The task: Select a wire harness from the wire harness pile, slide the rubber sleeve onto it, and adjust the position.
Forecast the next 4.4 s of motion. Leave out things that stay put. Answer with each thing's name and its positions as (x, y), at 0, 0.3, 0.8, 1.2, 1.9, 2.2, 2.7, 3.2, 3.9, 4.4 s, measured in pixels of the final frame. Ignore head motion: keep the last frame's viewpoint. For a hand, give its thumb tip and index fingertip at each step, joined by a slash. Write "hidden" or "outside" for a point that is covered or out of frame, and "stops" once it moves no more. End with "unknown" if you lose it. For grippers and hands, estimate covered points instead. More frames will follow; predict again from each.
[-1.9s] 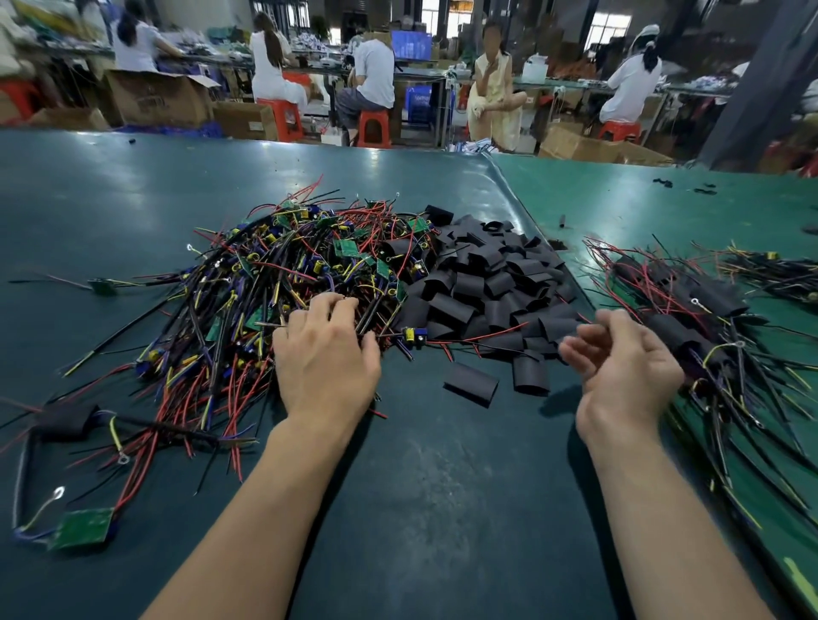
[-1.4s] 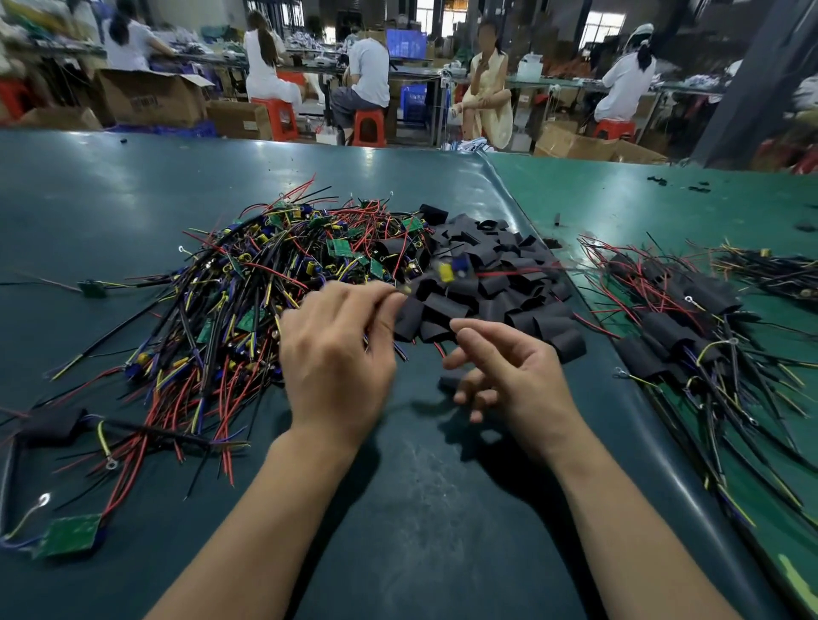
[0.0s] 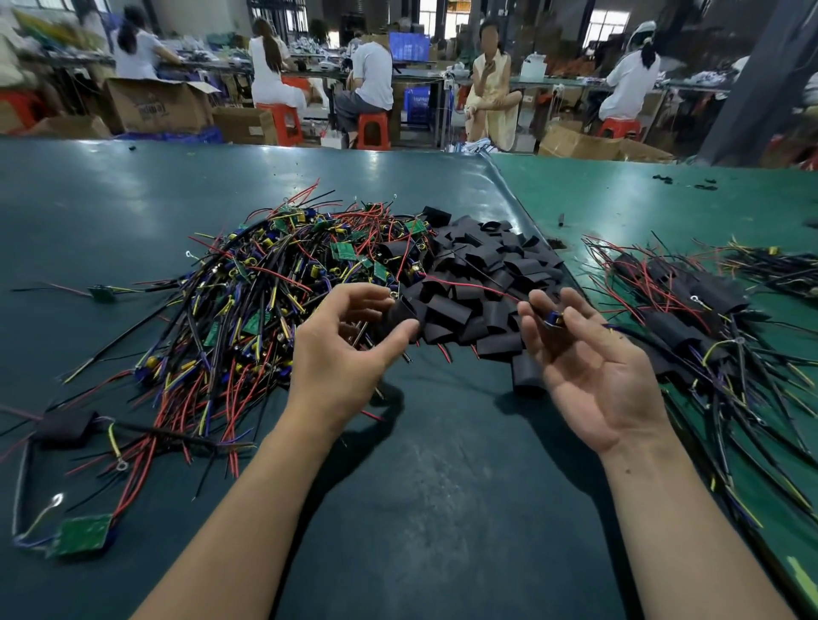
wire harness with small circuit board: (553, 321) (547, 325) (557, 325) (548, 333) (513, 336) (471, 341) (467, 340) (462, 340) (480, 325) (486, 321)
black rubber sleeve: (399, 317) (401, 317) (393, 314) (386, 309) (426, 362) (431, 355) (432, 354) (429, 348) (454, 325) (468, 322)
left hand: (416, 325)/(395, 296) (423, 326)/(402, 295) (413, 322)/(394, 291) (407, 316)/(384, 284) (450, 376)/(445, 332) (454, 362)/(451, 329) (456, 364)/(448, 330) (451, 355)/(447, 329) (441, 338)/(453, 311) (442, 337)/(437, 310)
right hand: (561, 315)/(557, 291) (550, 317)/(546, 301) (556, 318)/(558, 304) (543, 331)/(547, 317) (505, 333)/(525, 319) (473, 344)/(477, 324) (478, 346)/(481, 327) (472, 344)/(473, 334) (496, 324)/(491, 317) (505, 322)/(503, 310)

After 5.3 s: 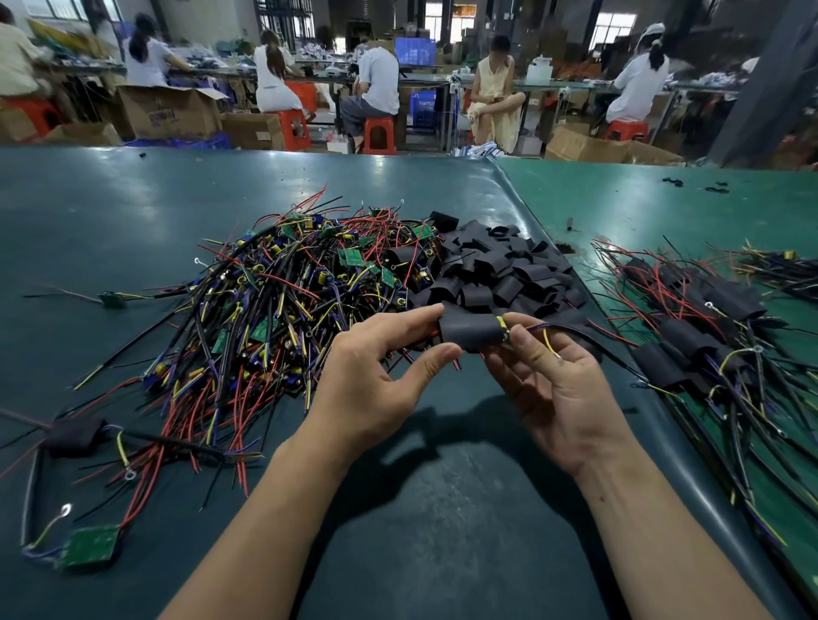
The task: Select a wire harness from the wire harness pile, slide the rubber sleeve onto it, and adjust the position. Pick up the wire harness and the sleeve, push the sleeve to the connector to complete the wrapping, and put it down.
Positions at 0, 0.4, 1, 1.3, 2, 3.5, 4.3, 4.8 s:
left hand: (457, 347)/(441, 300) (462, 366)/(446, 326) (463, 364)/(439, 308) (473, 375)/(446, 315) (365, 331)/(355, 310) (450, 378)/(434, 332) (319, 318)/(287, 278) (451, 378)/(433, 340)
right hand: (510, 334)/(506, 321) (504, 337)/(493, 326) (499, 339)/(491, 328) (495, 338)/(502, 326) (651, 349)/(653, 344) (588, 310)/(573, 309) (595, 312)/(581, 310) (570, 310)/(561, 307)

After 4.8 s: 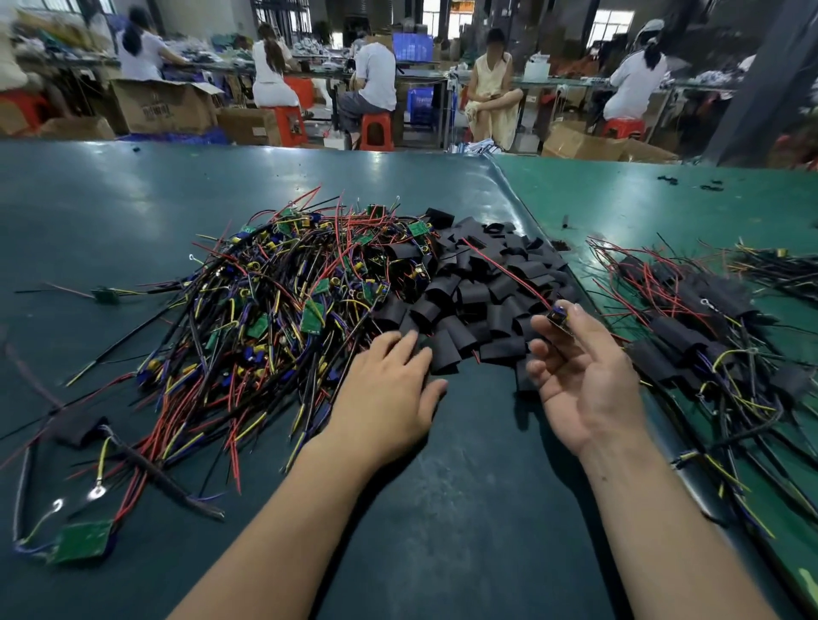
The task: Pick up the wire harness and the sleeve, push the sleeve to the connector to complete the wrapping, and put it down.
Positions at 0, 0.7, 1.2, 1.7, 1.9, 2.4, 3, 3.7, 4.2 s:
wire harness with small circuit board: (559, 316) (550, 330) (540, 333) (551, 338) (575, 334) (574, 333) (560, 337) (475, 339) (462, 341)
black rubber sleeve: (412, 348) (399, 370) (391, 339) (395, 332) (395, 330) (392, 326) (405, 341) (436, 354) (429, 351)
left hand: (444, 374)/(427, 336) (416, 365)/(409, 350) (408, 338)/(405, 305) (412, 333)/(408, 292) (414, 335)/(408, 289) (413, 338)/(403, 283) (422, 356)/(425, 301) (453, 367)/(455, 309) (446, 366)/(448, 309)
right hand: (563, 307)/(554, 303) (543, 322)/(540, 316) (511, 327)/(505, 320) (515, 330)/(526, 321) (543, 324)/(553, 312) (541, 327)/(551, 313) (520, 331)/(530, 325) (485, 342)/(479, 327) (478, 344)/(469, 329)

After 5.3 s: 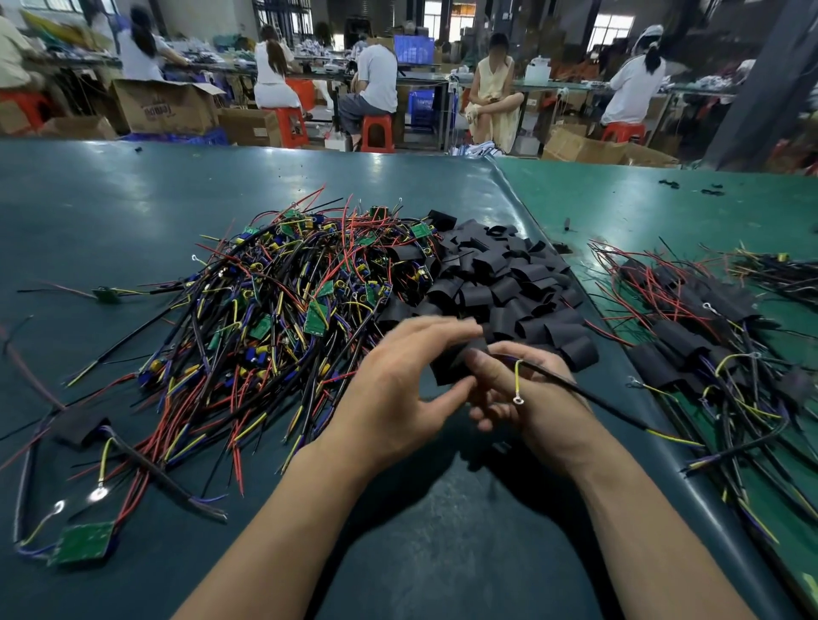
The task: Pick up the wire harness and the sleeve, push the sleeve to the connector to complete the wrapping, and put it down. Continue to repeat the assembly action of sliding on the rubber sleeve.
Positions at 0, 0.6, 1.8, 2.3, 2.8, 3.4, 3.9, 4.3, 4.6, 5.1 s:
wire harness with small circuit board: (470, 358) (721, 355) stops
black rubber sleeve: (458, 359) (720, 353) stops
wire harness with small circuit board: hidden hidden (316, 267) (497, 337) (565, 329) (576, 322) (578, 328) (574, 333) stops
black rubber sleeve: (443, 355) (443, 355) (443, 355) hidden hidden (426, 385) (417, 345) (418, 329) (420, 339) (409, 330)
left hand: (469, 376)/(473, 322) (361, 327)/(343, 296) (325, 284)/(300, 274) (467, 343)/(487, 331) (482, 393)/(467, 360) (441, 390)/(420, 356) (431, 353)/(425, 330) (434, 345)/(424, 305) (433, 357)/(424, 313) (422, 344)/(414, 300)
right hand: (467, 359)/(470, 358) (602, 327)/(602, 319) (569, 324)/(554, 303) (527, 312)/(470, 329) (568, 322)/(548, 299) (568, 324)/(580, 305) (564, 327)/(567, 304) (555, 333)/(563, 310) (545, 334)/(553, 311) (546, 333)/(558, 311)

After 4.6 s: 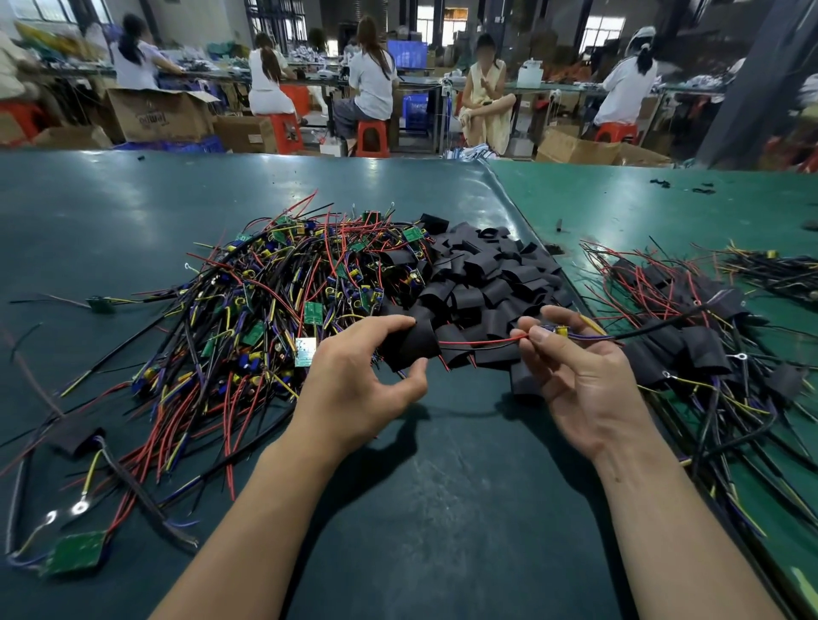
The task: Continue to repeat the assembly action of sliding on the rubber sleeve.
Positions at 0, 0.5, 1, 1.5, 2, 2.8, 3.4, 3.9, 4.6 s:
wire harness with small circuit board: (553, 332) (557, 331) (483, 344) (473, 352) (471, 357) (462, 361) stops
black rubber sleeve: (410, 341) (400, 333) (430, 365) (434, 366) (433, 368) (441, 364) (444, 367) (449, 370) (446, 363)
left hand: (423, 359)/(414, 315) (413, 347)/(404, 303) (439, 381)/(432, 346) (442, 384)/(436, 343) (442, 383)/(437, 343) (447, 379)/(447, 342) (450, 383)/(448, 343) (459, 387)/(459, 345) (455, 382)/(456, 341)
right hand: (534, 334)/(541, 311) (535, 333)/(546, 311) (496, 335)/(484, 320) (489, 345)/(489, 331) (486, 346)/(487, 343) (489, 339)/(472, 347) (483, 338)/(482, 339) (480, 336)/(482, 345) (478, 333)/(462, 343)

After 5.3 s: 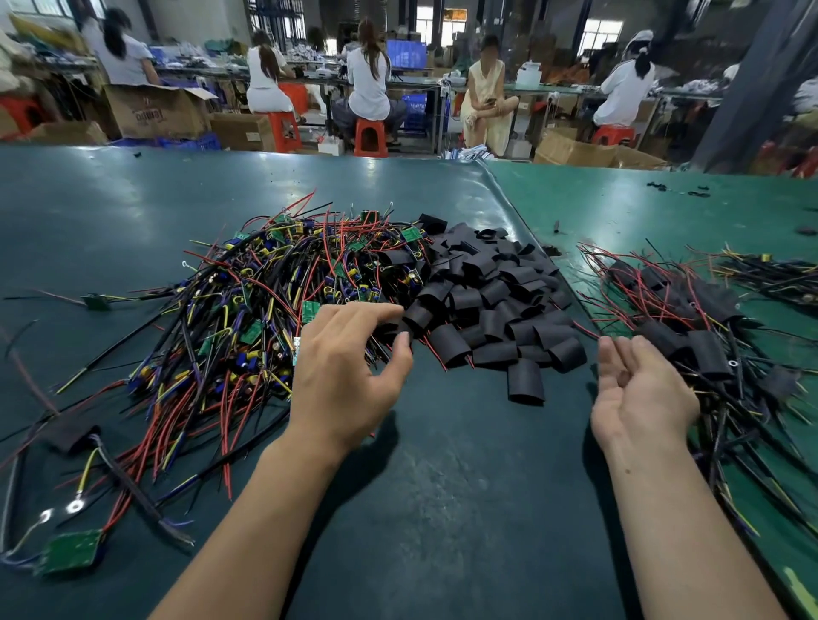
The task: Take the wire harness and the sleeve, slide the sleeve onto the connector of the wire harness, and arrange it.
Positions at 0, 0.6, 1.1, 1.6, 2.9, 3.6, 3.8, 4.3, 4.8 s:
wire harness with small circuit board: hidden hidden (294, 287) (317, 332) (452, 338) (539, 319) (541, 319) (551, 318) (534, 318)
black rubber sleeve: (450, 345) (450, 345) (450, 345) (450, 345) (450, 345) (450, 345) (453, 346) (452, 361) (439, 418)
left hand: (404, 334)/(399, 311) (316, 337)/(288, 313) (297, 315)/(282, 300) (330, 314)/(331, 344) (441, 331)/(453, 329) (469, 393)/(463, 342) (484, 388)/(480, 351) (459, 369)/(452, 347) (461, 423)/(477, 395)
right hand: (621, 338)/(625, 335) (552, 335)/(546, 330) (541, 338)/(533, 332) (522, 346)/(514, 342) (477, 339)/(461, 326) (544, 316)/(536, 313) (544, 315)/(537, 315) (555, 314)/(545, 309) (540, 315)/(529, 309)

